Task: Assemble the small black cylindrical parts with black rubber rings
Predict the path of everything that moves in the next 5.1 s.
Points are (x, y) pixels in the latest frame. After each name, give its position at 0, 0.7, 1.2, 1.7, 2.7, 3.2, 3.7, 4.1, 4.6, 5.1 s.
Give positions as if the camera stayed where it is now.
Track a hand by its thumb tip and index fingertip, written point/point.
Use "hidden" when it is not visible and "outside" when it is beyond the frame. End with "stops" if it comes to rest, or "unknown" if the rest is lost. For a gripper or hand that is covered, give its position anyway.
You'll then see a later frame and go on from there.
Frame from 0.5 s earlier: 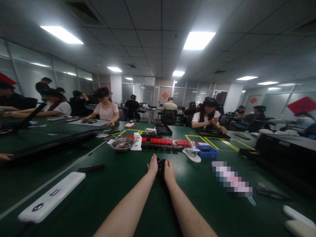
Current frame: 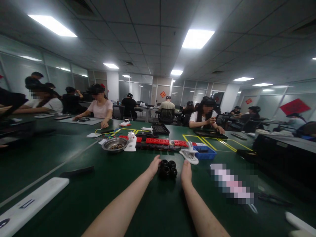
black cylindrical part: (161, 167) (150, 164) (165, 233) (164, 230) (163, 226) (162, 227) (165, 226) (165, 226) (158, 224) (159, 223)
left hand: (163, 159)/(162, 158) (152, 167)/(149, 159) outside/(159, 225) outside/(163, 220) outside/(163, 215) outside/(163, 215) outside/(162, 216) outside/(163, 215) outside/(164, 217) outside/(164, 214)
right hand: (182, 160)/(183, 158) (187, 162)/(187, 160) (188, 185)/(184, 178) outside/(159, 215) outside/(160, 208) outside/(161, 216) (174, 184)/(173, 176) (174, 185)/(172, 182) outside/(158, 220) outside/(159, 207)

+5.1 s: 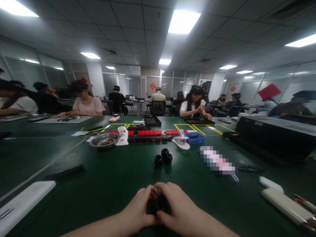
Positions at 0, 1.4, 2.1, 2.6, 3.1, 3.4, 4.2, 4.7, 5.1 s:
left hand: (159, 222)/(159, 197) (162, 222)/(163, 201) (161, 222)/(161, 201) (161, 223)/(160, 201) (161, 223)/(160, 202) (161, 226)/(162, 201) (162, 225)/(161, 205) (162, 225)/(161, 204) (161, 227)/(163, 201)
right hand: (163, 217)/(153, 191) (167, 215)/(156, 196) (162, 211)/(159, 196) (162, 212)/(160, 196) (161, 214)/(160, 196) (168, 217)/(156, 202) (162, 216)/(162, 197) (163, 215)/(158, 192) (166, 207)/(157, 198)

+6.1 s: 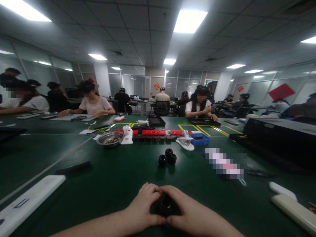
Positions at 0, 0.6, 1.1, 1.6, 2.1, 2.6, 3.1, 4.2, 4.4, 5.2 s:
right hand: (170, 221)/(159, 193) (169, 211)/(160, 193) (170, 211)/(163, 196) (168, 209)/(163, 194) (168, 212)/(162, 194) (168, 210)/(164, 196) (168, 216)/(162, 190) (168, 214)/(161, 192) (168, 214)/(164, 198) (168, 217)/(159, 193)

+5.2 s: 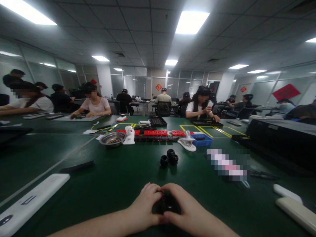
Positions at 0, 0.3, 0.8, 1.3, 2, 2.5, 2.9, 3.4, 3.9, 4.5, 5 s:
left hand: (169, 223)/(168, 202) (168, 224)/(169, 200) (167, 225)/(168, 201) (167, 224)/(168, 201) (168, 225)/(168, 198) (167, 226)/(164, 197) (169, 226)/(164, 197) (169, 221)/(163, 201) (168, 226)/(165, 200) (168, 220)/(168, 200) (167, 219)/(169, 199)
right hand: (170, 217)/(161, 194) (172, 217)/(160, 200) (173, 214)/(161, 199) (172, 214)/(160, 197) (172, 216)/(159, 190) (169, 224)/(158, 192) (172, 220)/(161, 189) (170, 218)/(163, 186) (173, 219)/(165, 198) (166, 219)/(162, 194) (167, 218)/(163, 196)

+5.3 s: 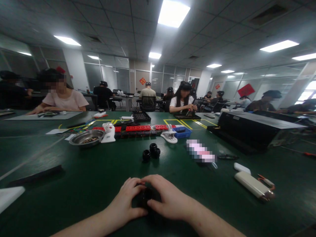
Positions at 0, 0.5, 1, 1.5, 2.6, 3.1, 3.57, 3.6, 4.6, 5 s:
black cylindrical part: (145, 197) (145, 197) (142, 187) (141, 186) (132, 175) (141, 185) (133, 176) (131, 176) (141, 192) (141, 195)
black ring cap: hidden hidden (148, 183) (147, 184) (162, 170) (149, 179) (163, 171) (163, 172) (147, 186) (145, 191)
left hand: (146, 212)/(149, 191) (147, 213)/(148, 194) (139, 185)/(142, 182) (140, 189)/(143, 182) (132, 171)/(138, 179) (143, 197)/(143, 183) (139, 180)/(134, 168) (138, 179)/(133, 167) (145, 206)/(148, 185) (145, 212)/(147, 190)
right hand: (148, 206)/(140, 185) (139, 213)/(146, 184) (148, 191)/(148, 178) (150, 194)/(148, 170) (162, 163)/(157, 171) (151, 180)/(148, 172) (164, 164)/(161, 169) (164, 164)/(161, 169) (144, 196)/(143, 181) (140, 211)/(142, 184)

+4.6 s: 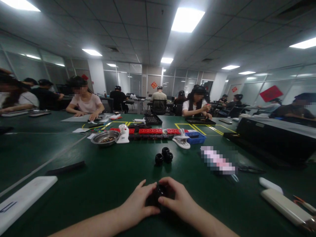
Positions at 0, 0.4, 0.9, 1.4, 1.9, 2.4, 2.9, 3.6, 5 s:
black cylindrical part: (155, 196) (155, 200) (155, 200) (153, 194) (141, 185) (113, 205) (114, 213) (113, 198) (83, 183)
black ring cap: (161, 192) (160, 197) (159, 198) (168, 178) (166, 183) (123, 204) (121, 213) hidden (150, 205)
left hand: (159, 212)/(162, 190) (159, 218)/(160, 195) (159, 216)/(160, 194) (158, 206)/(159, 193) (146, 193)/(147, 181) (113, 213)/(119, 198) (118, 221)/(124, 196) (116, 204)/(117, 187) (88, 180)/(81, 177)
right hand: (159, 201)/(157, 185) (155, 216)/(156, 188) (154, 213)/(155, 188) (167, 177)/(169, 171) (168, 175)/(165, 173) (118, 218)/(123, 192) (112, 231)/(114, 199) (124, 212)/(129, 196) (146, 211)/(143, 204)

